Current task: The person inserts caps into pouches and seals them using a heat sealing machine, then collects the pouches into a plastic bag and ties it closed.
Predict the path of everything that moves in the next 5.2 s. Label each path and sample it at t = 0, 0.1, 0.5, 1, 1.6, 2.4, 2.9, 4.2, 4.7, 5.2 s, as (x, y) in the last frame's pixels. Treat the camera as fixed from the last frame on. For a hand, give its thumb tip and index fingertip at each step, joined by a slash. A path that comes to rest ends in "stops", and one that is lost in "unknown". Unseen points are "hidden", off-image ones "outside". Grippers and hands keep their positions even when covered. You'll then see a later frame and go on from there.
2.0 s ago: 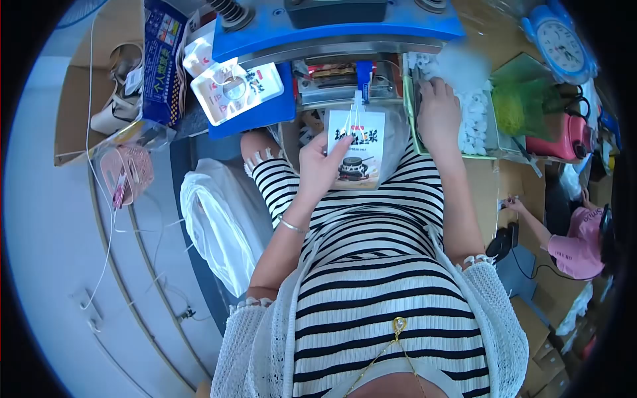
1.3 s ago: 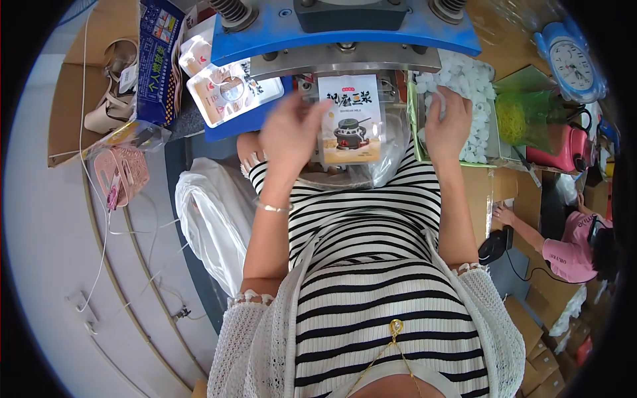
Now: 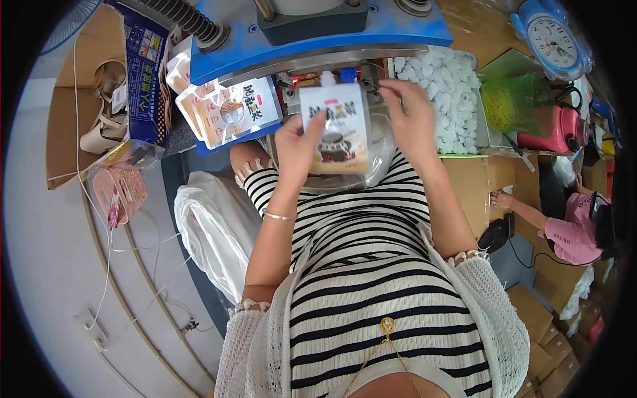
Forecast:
printed soy milk pouch: (242, 109) (242, 109) (262, 107) (260, 120) (263, 132) (338, 164) (344, 162) (326, 118) (326, 118) hidden
printed soy milk pouch: hidden hidden hidden hidden (227, 103) (227, 103) (227, 103) (252, 122) (227, 105) (314, 142)
white plastic spout cap: hidden hidden hidden (435, 112) (393, 125) (364, 117) (345, 113) hidden hidden hidden
white plastic spout cap: hidden hidden hidden hidden hidden hidden hidden hidden (415, 96) (366, 109)
left hand: (326, 116)/(329, 123) (316, 107)/(319, 115) (282, 118)/(262, 101) (264, 137)/(265, 119) (269, 148)/(265, 138) (341, 150)/(345, 143) (342, 150)/(345, 149) (267, 137)/(266, 122) (236, 120)/(228, 109) (308, 148)/(301, 145)
right hand: (388, 93)/(386, 83) (405, 89)/(402, 76) (412, 99)/(414, 90) (425, 113)/(430, 105) (393, 140)/(390, 119) (366, 131)/(365, 111) (394, 104)/(394, 80) (410, 101)/(409, 91) (420, 104)/(418, 91) (375, 110)/(366, 98)

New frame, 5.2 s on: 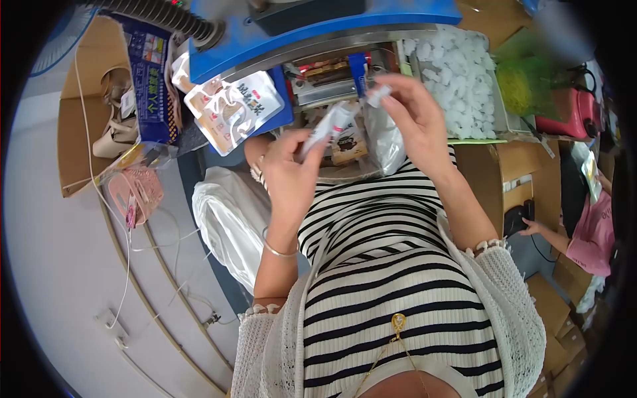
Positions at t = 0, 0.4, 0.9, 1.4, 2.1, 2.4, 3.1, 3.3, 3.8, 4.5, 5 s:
printed soy milk pouch: (326, 132) (360, 142) (352, 109) (334, 113) hidden hidden hidden hidden hidden hidden hidden
printed soy milk pouch: (242, 109) (242, 109) (242, 109) (272, 119) (274, 119) (275, 119) (278, 118) (280, 124) (268, 113) stops
white plastic spout cap: (377, 96) (363, 94) hidden hidden hidden hidden hidden hidden hidden hidden hidden
left hand: (320, 139)/(312, 136) (355, 135)/(357, 137) (329, 97)/(329, 105) (298, 127)/(280, 111) (291, 124)/(287, 109) (290, 125)/(287, 110) (289, 127)/(290, 109) (280, 131)/(282, 116) (268, 126)/(265, 116) stops
right hand: (386, 96)/(376, 84) (366, 98)/(358, 84) (429, 73)/(427, 69) (430, 90)/(433, 84) (428, 110)/(434, 99) (423, 114)/(426, 102) stops

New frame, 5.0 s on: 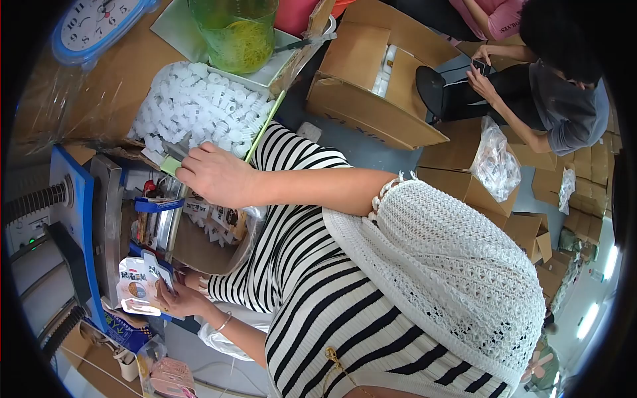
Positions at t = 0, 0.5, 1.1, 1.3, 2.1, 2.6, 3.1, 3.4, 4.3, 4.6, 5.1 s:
printed soy milk pouch: (157, 277) (157, 277) (158, 277) (158, 277) (158, 276) (181, 261) (212, 243) (235, 229) (213, 259) (212, 248) (210, 248)
left hand: (169, 284)/(160, 279) (170, 284)/(161, 278) (169, 283)/(160, 278) (170, 284)/(160, 279) (168, 284)/(160, 280) (155, 297)/(149, 295) (218, 245)/(217, 239) (230, 240)/(227, 233) (217, 252)/(214, 240) (225, 243)/(222, 233) (214, 244)/(214, 239)

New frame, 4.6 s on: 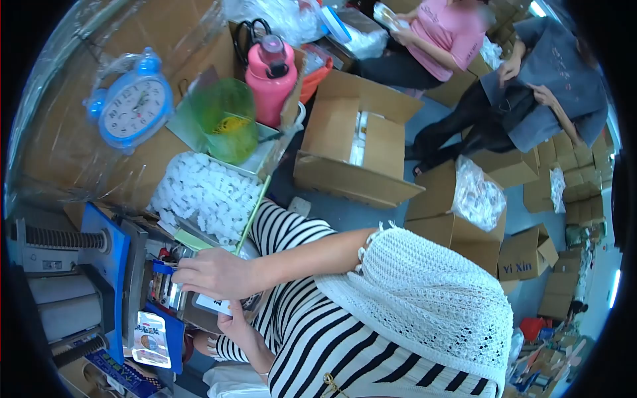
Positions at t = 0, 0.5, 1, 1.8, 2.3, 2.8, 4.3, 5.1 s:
printed soy milk pouch: (221, 301) (219, 303) (220, 300) (221, 299) (220, 300) (219, 297) (189, 296) hidden
left hand: (232, 297)/(229, 290) (222, 300)/(222, 296) (224, 300)/(224, 295) (224, 297)/(225, 294) (223, 299)/(224, 297) (221, 297)/(219, 294) (170, 327)/(153, 336) (165, 336)/(159, 341)
right hand: (190, 289)/(183, 281) (199, 289)/(193, 283) (194, 284)/(191, 277) (197, 280)/(196, 272) (198, 284)/(195, 275) (189, 270)/(185, 255) (190, 234)/(176, 229) (185, 236)/(175, 228)

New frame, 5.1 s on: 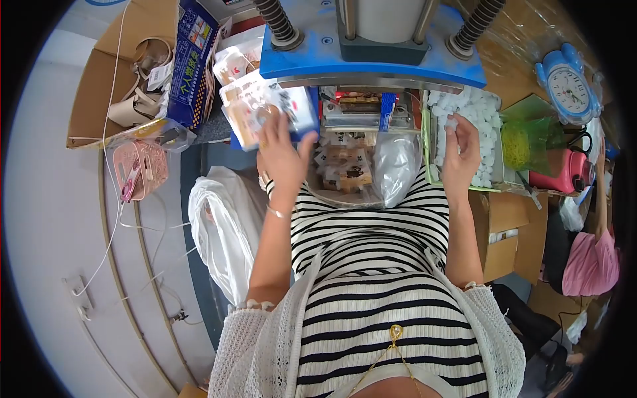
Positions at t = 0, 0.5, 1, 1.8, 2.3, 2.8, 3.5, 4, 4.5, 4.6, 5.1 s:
printed soy milk pouch: (273, 111) (373, 159) (376, 170) (373, 142) (373, 142) hidden hidden hidden hidden hidden hidden
printed soy milk pouch: hidden (270, 109) (270, 109) (270, 109) (278, 109) (361, 169) (374, 174) (374, 175) (380, 170) (379, 171) (369, 137)
white plastic spout cap: (451, 123) (394, 123) (390, 128) hidden hidden hidden hidden hidden hidden hidden hidden
white plastic spout cap: hidden hidden hidden hidden hidden hidden (421, 139) (423, 138) (391, 132) (388, 128) hidden
left hand: (295, 124)/(286, 117) (369, 161)/(365, 168) (372, 166)/(371, 170) (315, 120)/(287, 98) (301, 135)/(293, 130) (378, 163)/(375, 159) (386, 163)/(385, 159) (386, 163)/(383, 160) (373, 165)/(371, 166) (371, 157)/(369, 162) (360, 121)/(362, 128)
right hand: (452, 131)/(455, 117) (404, 125)/(392, 110) (395, 128)/(388, 115) (434, 117)/(437, 112) (451, 137)/(455, 132) (401, 155)/(404, 144) (415, 154)/(418, 134) (418, 155)/(421, 133) (447, 144)/(446, 127) (450, 140)/(449, 122) (449, 137)/(446, 121)

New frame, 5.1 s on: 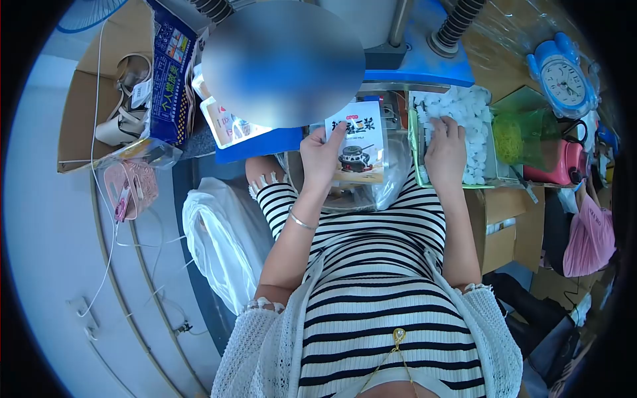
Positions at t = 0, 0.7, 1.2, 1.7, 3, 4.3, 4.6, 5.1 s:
printed soy milk pouch: (241, 126) (276, 138) (277, 143) (362, 175) (351, 133) hidden hidden hidden
printed soy milk pouch: hidden (241, 119) (241, 119) (241, 119) (363, 161) (356, 149) hidden hidden
printed soy milk pouch: hidden hidden hidden hidden (267, 123) (299, 153) (370, 178) (372, 176)
white plastic spout cap: hidden (437, 134) (427, 138) (373, 128) hidden hidden hidden hidden
white plastic spout cap: hidden hidden hidden hidden hidden (427, 127) (386, 146) (381, 139)
left hand: (343, 127)/(346, 133) (294, 158)/(289, 143) (297, 156)/(290, 150) (360, 171)/(357, 174) (353, 170)/(349, 171) (297, 163)/(290, 165) (366, 173)/(360, 175) (367, 177)/(362, 178)
right hand: (438, 136)/(434, 120) (439, 133)/(437, 117) (432, 139)/(432, 125) (373, 134)/(371, 118) (384, 136)/(381, 114) (426, 135)/(423, 125) (395, 139)/(386, 136) (384, 138)/(376, 129)

